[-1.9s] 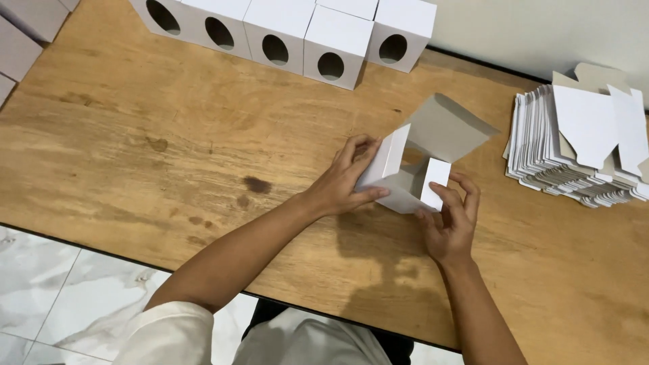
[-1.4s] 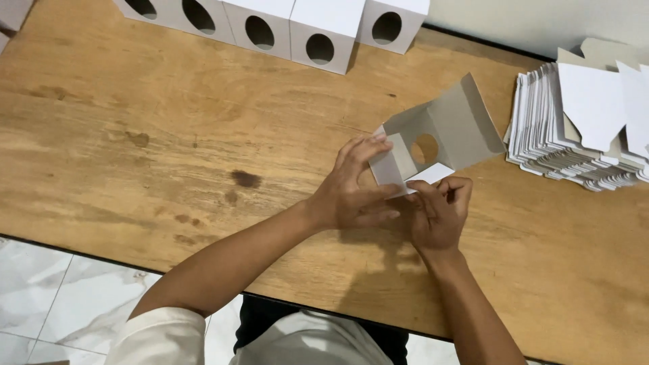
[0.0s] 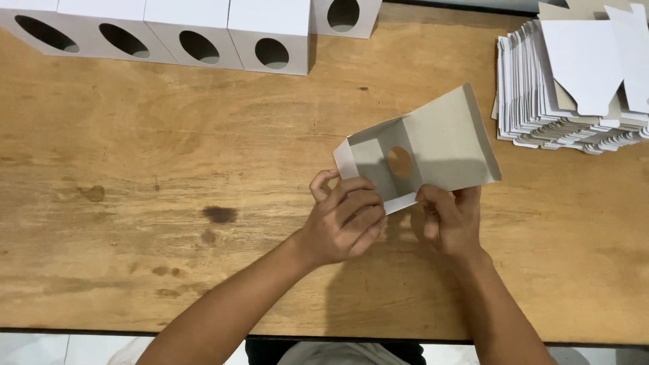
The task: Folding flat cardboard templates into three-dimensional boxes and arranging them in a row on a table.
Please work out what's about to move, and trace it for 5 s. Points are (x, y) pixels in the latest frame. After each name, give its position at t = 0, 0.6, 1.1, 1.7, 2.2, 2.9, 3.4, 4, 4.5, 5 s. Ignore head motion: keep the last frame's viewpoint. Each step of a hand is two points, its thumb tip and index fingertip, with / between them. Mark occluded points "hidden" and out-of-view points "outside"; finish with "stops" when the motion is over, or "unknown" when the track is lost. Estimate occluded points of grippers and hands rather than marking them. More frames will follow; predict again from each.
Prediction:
white cardboard box with oval window: (387, 167) (385, 167) (384, 165) (384, 166) (386, 166) (389, 162) (395, 156) (394, 173) (392, 176) (387, 169)
left hand: (382, 215)/(380, 218) (383, 215)/(380, 215) (396, 220)/(385, 204) (381, 215)/(383, 201) (379, 219)/(370, 192) (345, 187)/(350, 169) (350, 189)/(355, 179) (381, 215)/(360, 166) (375, 222)/(362, 173) (375, 215)/(359, 179)
right hand: (432, 229)/(419, 197) (417, 197)/(399, 201) (405, 196)/(402, 202) (405, 200)/(422, 190) (413, 200)/(432, 177) (419, 201)/(455, 160) (401, 210)/(420, 180) (386, 224)/(396, 198) (390, 219)/(393, 202) (416, 200)/(408, 203)

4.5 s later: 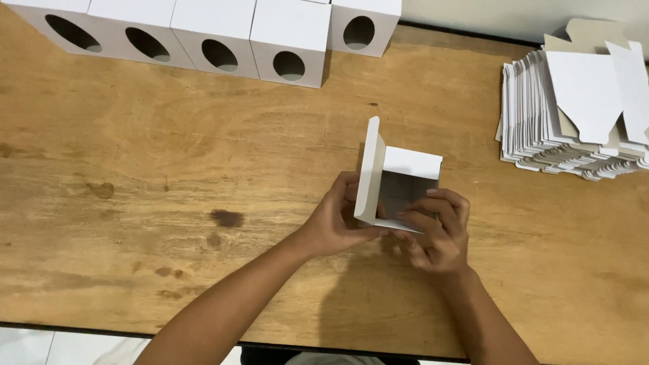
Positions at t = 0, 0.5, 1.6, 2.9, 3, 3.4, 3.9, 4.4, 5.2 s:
white cardboard box with oval window: (402, 190) (396, 183) (395, 183) (406, 185) (412, 186) (418, 197) (414, 194) (413, 196) (402, 196)
left hand: (384, 234)/(373, 186) (383, 227)/(369, 191) (387, 239)/(373, 199) (385, 235)/(380, 206) (384, 230)/(381, 197) (380, 227)/(381, 192) (376, 218)/(381, 189) (375, 219)/(379, 188) (359, 195)/(369, 177)
right hand: (397, 232)/(400, 216) (423, 214)/(416, 217) (417, 222)/(421, 234) (401, 229)/(413, 232) (399, 228)/(408, 214) (395, 230)/(409, 216) (395, 228)/(408, 208) (397, 229)/(409, 209) (429, 223)/(449, 186)

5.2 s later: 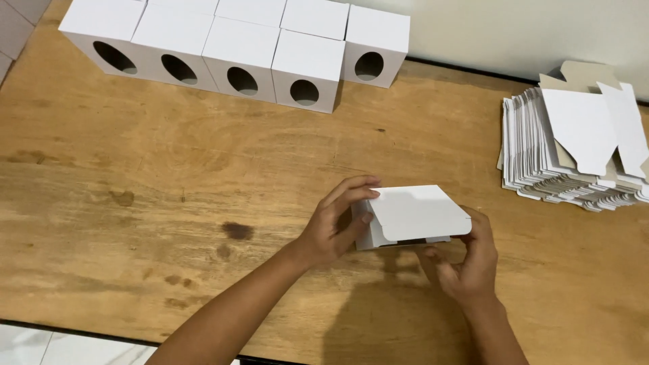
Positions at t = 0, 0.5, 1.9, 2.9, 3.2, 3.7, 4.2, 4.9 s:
white cardboard box with oval window: (408, 216) (401, 218) (399, 220) (402, 222) (401, 223) (397, 219) (392, 205) (391, 158)
left hand: (367, 213)/(377, 196) (362, 212)/(377, 212) (385, 256)/(388, 209) (387, 257)/(399, 237) (380, 246)/(397, 235) (375, 235)/(375, 205) (378, 225)/(383, 202) (359, 170)/(380, 150)
right hand: (434, 244)/(453, 209) (425, 284)/(434, 233) (417, 252)/(422, 235) (422, 253)/(411, 240) (419, 254)/(409, 240) (455, 238)/(446, 220) (428, 240)/(425, 218) (411, 183)/(417, 160)

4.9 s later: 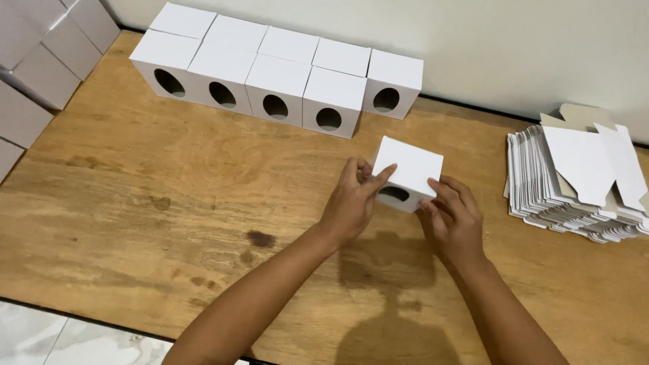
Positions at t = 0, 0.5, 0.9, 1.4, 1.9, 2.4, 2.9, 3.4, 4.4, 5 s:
white cardboard box with oval window: (406, 176) (398, 132) (390, 114) (390, 112) (389, 111) (389, 112) (389, 112) (389, 112) (389, 112) hidden
white cardboard box template with oval window: (591, 159) (591, 159) (591, 159) (591, 159) (591, 159) (591, 159) (599, 158) (595, 161) (533, 111) (410, 111)
left hand: (376, 186)/(397, 169) (371, 158)/(378, 128) (374, 163)/(382, 144) (377, 165)/(380, 147) (378, 165)/(379, 149) (380, 167)/(380, 154) (471, 202)/(474, 185) (509, 267)/(514, 255) (474, 140)/(436, 99) (402, 120)/(409, 104)
right hand: (423, 201)/(429, 179) (415, 152)/(423, 130) (400, 144)/(419, 111) (401, 143)/(414, 130) (399, 141)/(411, 133) (403, 145)/(416, 134) (540, 170)/(558, 162) (555, 188)/(587, 171) outside/(645, 140) (449, 136)/(465, 100)

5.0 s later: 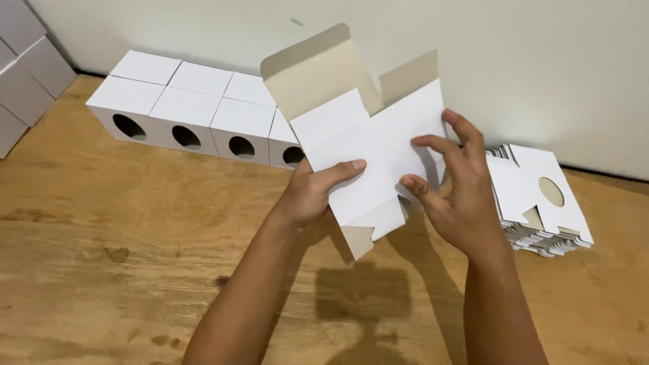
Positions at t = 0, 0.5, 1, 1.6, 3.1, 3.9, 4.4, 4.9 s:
white cardboard box template with oval window: (370, 152) (359, 154) (359, 149) (371, 171) (411, 152) (406, 126) stops
left hand: (363, 163)/(369, 147) (333, 164)/(338, 137) (349, 166)/(313, 99) (378, 204)/(315, 94) (342, 153)/(323, 116) (386, 236)/(345, 97) (381, 217)/(359, 108) (389, 203)/(389, 132)
right hand: (405, 177)/(416, 144) (401, 191)/(440, 118) (373, 231)/(402, 134) (410, 277)/(387, 168) (447, 165)/(463, 124) (402, 199)/(477, 107) (421, 191)/(445, 129) (385, 214)/(409, 155)

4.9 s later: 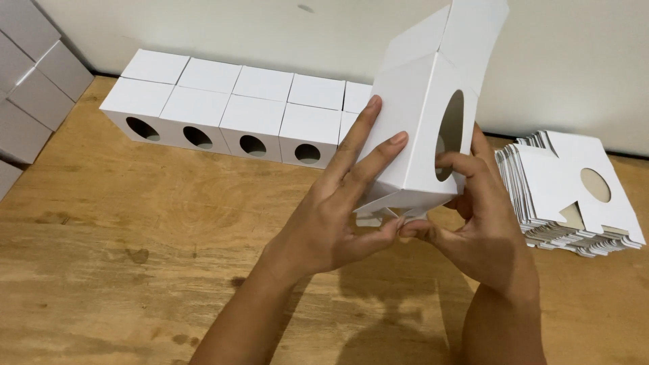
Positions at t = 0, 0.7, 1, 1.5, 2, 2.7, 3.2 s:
white cardboard box template with oval window: (424, 132) (427, 144) (420, 133) (433, 141) (453, 123) (426, 144) (423, 143)
left hand: (406, 216)/(403, 141) (395, 232)/(416, 159) (379, 223)/(413, 169) (409, 241)/(402, 170) (387, 215)/(370, 125) (373, 190)/(349, 142) (357, 203)/(359, 163)
right hand: (402, 226)/(429, 160) (444, 221)/(460, 201) (428, 205)/(432, 184) (454, 201)/(459, 213) (455, 179)/(428, 181) (445, 186)/(432, 139) (433, 188)/(444, 139)

